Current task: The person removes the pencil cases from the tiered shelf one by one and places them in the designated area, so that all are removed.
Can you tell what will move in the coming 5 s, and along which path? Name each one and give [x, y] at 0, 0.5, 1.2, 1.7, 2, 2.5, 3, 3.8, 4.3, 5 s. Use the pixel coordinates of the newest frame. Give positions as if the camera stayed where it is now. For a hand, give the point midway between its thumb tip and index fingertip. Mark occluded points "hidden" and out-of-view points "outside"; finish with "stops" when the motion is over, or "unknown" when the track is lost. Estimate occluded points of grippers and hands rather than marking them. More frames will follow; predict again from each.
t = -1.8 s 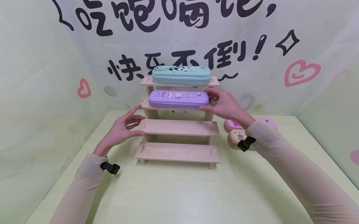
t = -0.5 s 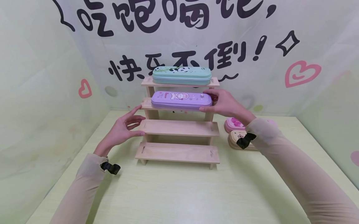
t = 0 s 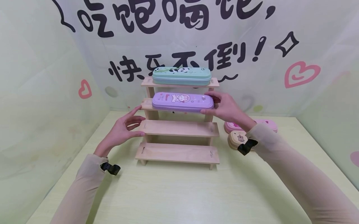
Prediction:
purple pencil case: [183, 101] [187, 104] [197, 114] [209, 122] [220, 127] [241, 137] [264, 146] [267, 160] stops
right hand: [204, 103] [208, 106] [220, 115] [234, 125] [245, 130] [268, 140] [293, 152] [293, 163] [291, 162] [290, 160]

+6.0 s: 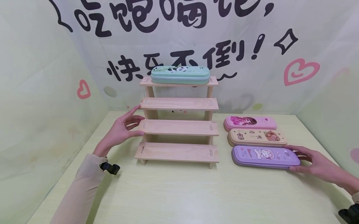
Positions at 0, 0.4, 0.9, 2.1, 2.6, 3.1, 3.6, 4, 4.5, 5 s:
right hand: [291, 158] [291, 157] [282, 146] [223, 99] [214, 83] [206, 73] [202, 73] [204, 74] stops

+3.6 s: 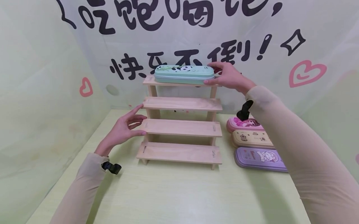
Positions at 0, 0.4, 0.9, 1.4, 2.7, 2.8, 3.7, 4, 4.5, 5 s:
mint green panda pencil case: [185, 74] [186, 75] [186, 75] [187, 75] [194, 89] [196, 93] [207, 119] [214, 131] [227, 145] [245, 155]
right hand: [206, 73] [208, 74] [207, 74] [209, 75] [219, 91] [220, 93] [233, 120] [239, 133] [254, 147] [274, 157]

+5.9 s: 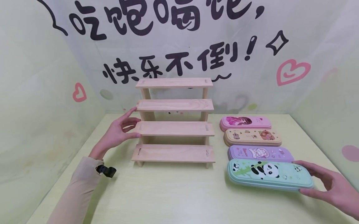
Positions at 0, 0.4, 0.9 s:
mint green panda pencil case: [270, 174] [274, 180] [273, 178]

